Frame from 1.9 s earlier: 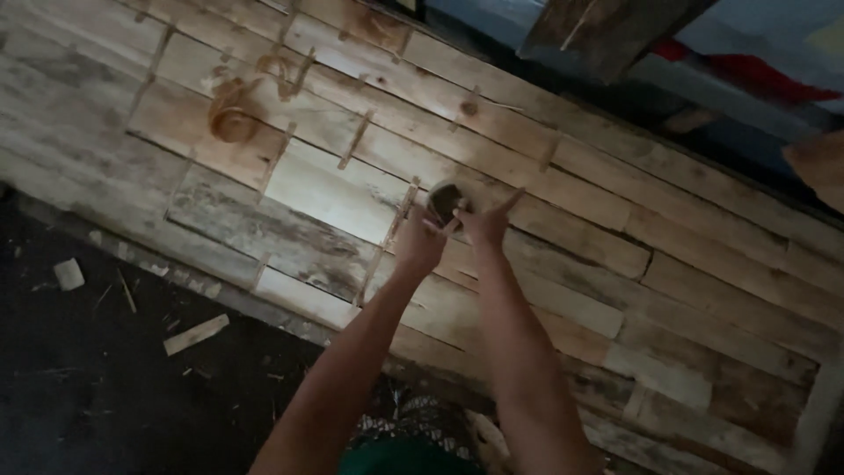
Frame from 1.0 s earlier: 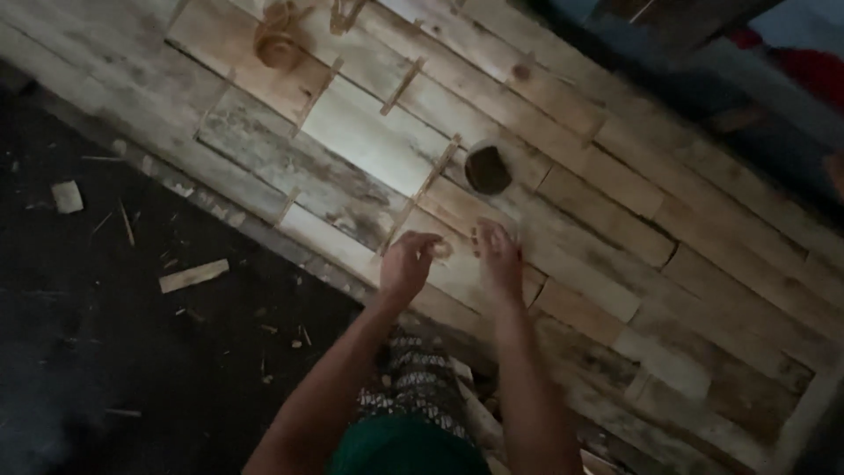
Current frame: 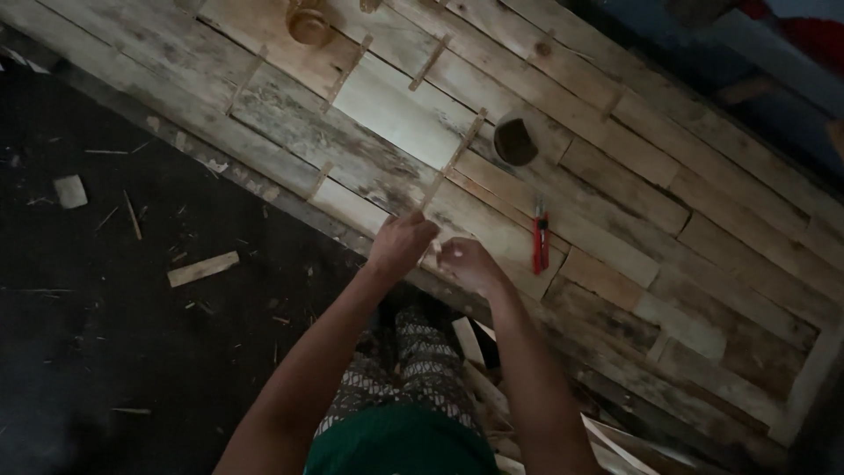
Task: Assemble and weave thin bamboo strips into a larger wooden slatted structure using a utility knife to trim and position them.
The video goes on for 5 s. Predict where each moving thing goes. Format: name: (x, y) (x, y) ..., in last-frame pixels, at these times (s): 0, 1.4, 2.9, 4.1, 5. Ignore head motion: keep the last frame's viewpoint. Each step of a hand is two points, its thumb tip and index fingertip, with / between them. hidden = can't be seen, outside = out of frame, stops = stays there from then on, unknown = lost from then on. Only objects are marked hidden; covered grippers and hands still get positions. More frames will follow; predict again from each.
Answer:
thin brown strip: (437, 247) (420, 262) (429, 242) stops
left hand: (431, 239)/(433, 234) (399, 282)/(396, 284) (426, 269)/(427, 235) (408, 266)/(423, 238) (412, 264)/(422, 238)
right hand: (439, 258)/(441, 260) (442, 239)/(447, 236) (439, 232)/(442, 227) (444, 230)/(455, 233) (434, 244)/(455, 231)

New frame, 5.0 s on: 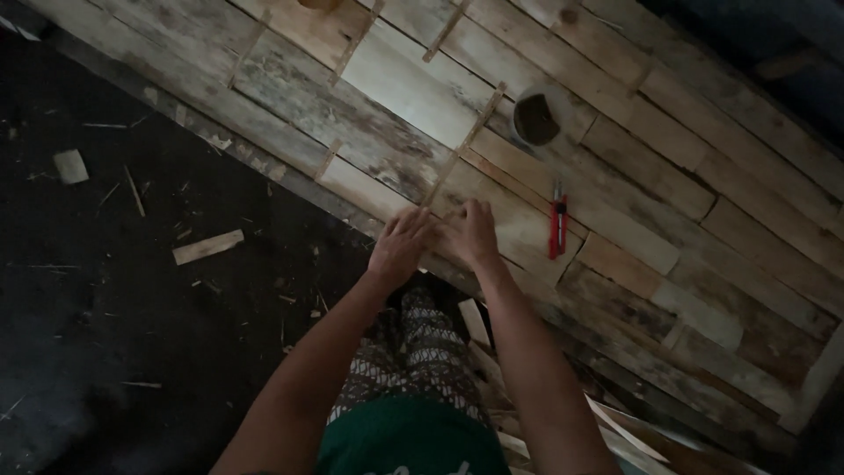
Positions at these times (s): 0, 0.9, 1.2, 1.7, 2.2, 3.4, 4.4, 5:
thin brown strip: (439, 228) (434, 238) (433, 241) (425, 255) (426, 259) (422, 260) (435, 230) (439, 224)
left hand: (420, 249)/(430, 222) (423, 247)/(433, 224) (421, 244)/(429, 215) (425, 255)/(421, 263) (424, 267)/(416, 280) (423, 283)/(416, 279) (427, 248)/(422, 219) (426, 245)/(426, 218)
right hand: (442, 228)/(464, 215) (433, 246)/(459, 210) (433, 248)/(458, 212) (429, 247)/(455, 215) (430, 250)/(456, 216) (428, 245)/(457, 213) (444, 224)/(463, 228) (446, 214)/(468, 227)

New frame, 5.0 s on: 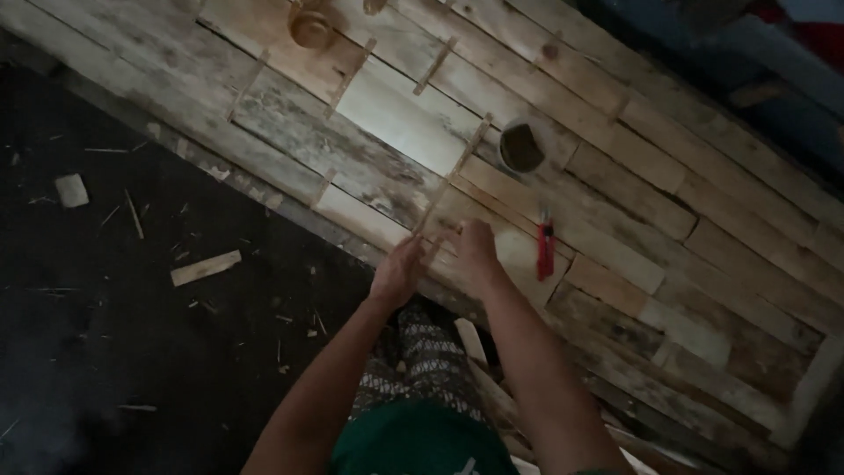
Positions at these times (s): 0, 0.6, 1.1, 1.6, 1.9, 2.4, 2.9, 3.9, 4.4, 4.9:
thin brown strip: (434, 243) (428, 247) (422, 249) (421, 246) (422, 250) (438, 252) (467, 257) (484, 232) (520, 188) (519, 191)
left hand: (422, 263)/(421, 237) (420, 264)/(419, 238) (418, 258)/(416, 249) (414, 256)/(416, 239) (418, 261)/(420, 246) (438, 263)/(438, 260) (459, 272)/(458, 273) (468, 242)/(463, 238) (466, 231)/(463, 228) (437, 221)/(437, 219)
right hand: (440, 233)/(462, 245) (441, 240)/(457, 243) (426, 254)/(452, 244) (429, 248)/(453, 241) (427, 264)/(452, 233) (449, 253)/(456, 238) (473, 256)/(474, 255) (497, 234)/(501, 237) (521, 182)/(531, 187) (509, 195)/(540, 178)

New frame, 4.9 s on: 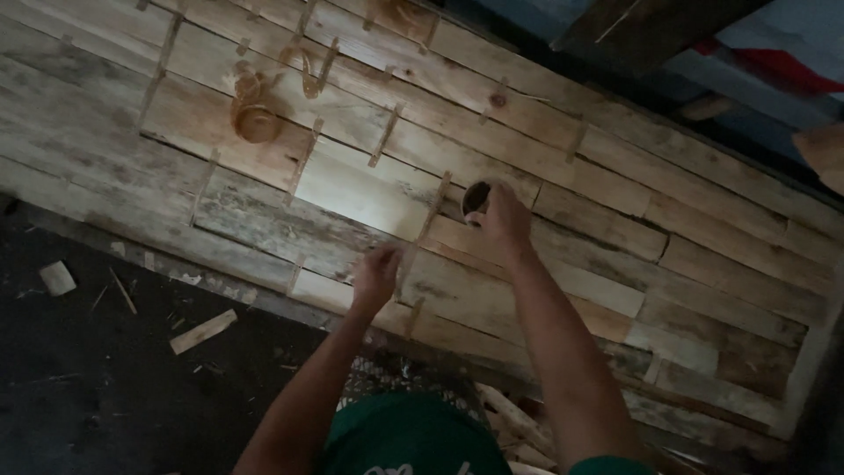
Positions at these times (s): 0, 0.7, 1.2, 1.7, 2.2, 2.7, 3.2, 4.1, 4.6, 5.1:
thin brown strip: (475, 214) (483, 207) (478, 214) (435, 253) (422, 240) (424, 234) (423, 244) stops
left hand: (399, 256)/(400, 254) (397, 258)/(395, 257) (391, 253)/(389, 253) (432, 265)/(420, 257) (407, 241)/(404, 245) (406, 237)/(405, 225) (406, 241)/(405, 240) (409, 252)/(405, 250) (405, 246)/(401, 248) (407, 244)/(400, 244)
right hand: (466, 220)/(493, 198) (482, 208)/(493, 192) (483, 213)/(493, 210) (449, 250)/(457, 251) (434, 235)/(440, 236) (432, 235)/(437, 233) (435, 230)/(441, 234) (432, 232)/(441, 235) (432, 232)/(439, 236) (430, 236)/(442, 229)

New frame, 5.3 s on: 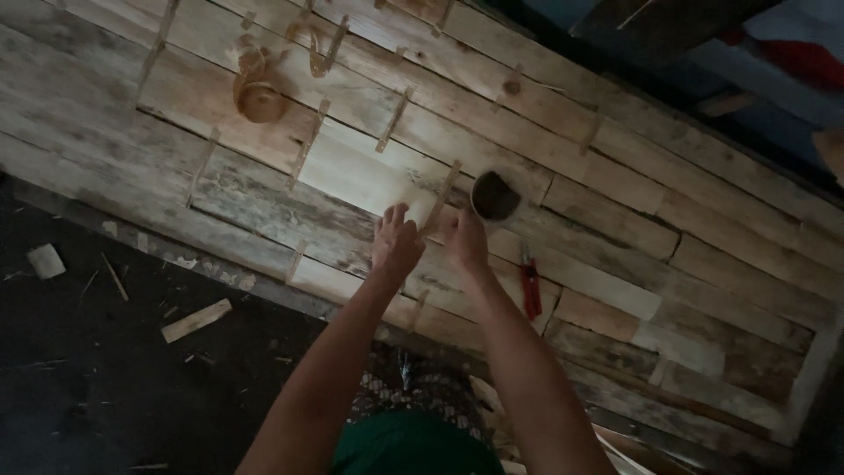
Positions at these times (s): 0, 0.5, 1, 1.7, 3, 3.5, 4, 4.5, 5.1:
left hand: (416, 236)/(412, 234) (421, 238)/(415, 233) (419, 238)/(411, 228) (421, 241)/(416, 224) (409, 248)/(422, 229) (415, 244)/(412, 212) stops
right hand: (443, 223)/(455, 225) (431, 230)/(455, 225) (423, 232)/(455, 224) (421, 241)/(459, 222) (482, 214)/(504, 202) (430, 273)/(427, 246) (422, 271)/(418, 239) (426, 268)/(427, 232) (416, 236)/(437, 223)

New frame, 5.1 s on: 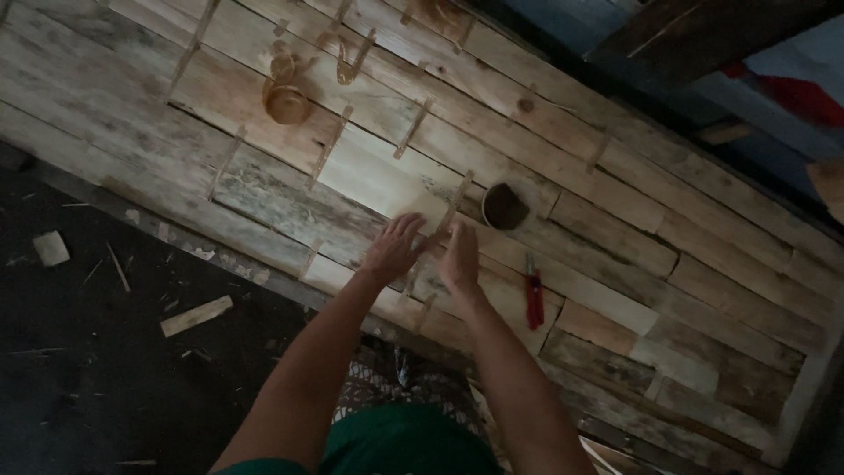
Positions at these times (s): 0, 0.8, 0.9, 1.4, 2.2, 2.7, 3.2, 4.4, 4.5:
thin brown strip: (435, 240) (440, 236) (445, 236) (458, 236) stops
left hand: (426, 244)/(421, 219) (413, 252)/(430, 239) (411, 251)/(429, 234) (415, 255)/(434, 237) (415, 256)/(434, 230) (418, 250)/(437, 223) (449, 283)/(461, 249) (444, 248)/(443, 210) (443, 248)/(443, 210)
right hand: (425, 241)/(446, 230) (444, 236)/(456, 232) (461, 238)/(468, 238) (429, 270)/(449, 233) (543, 273)/(563, 258) (551, 276)/(563, 259) (550, 276)/(558, 260) (460, 242)/(464, 221) (458, 238)/(459, 210)

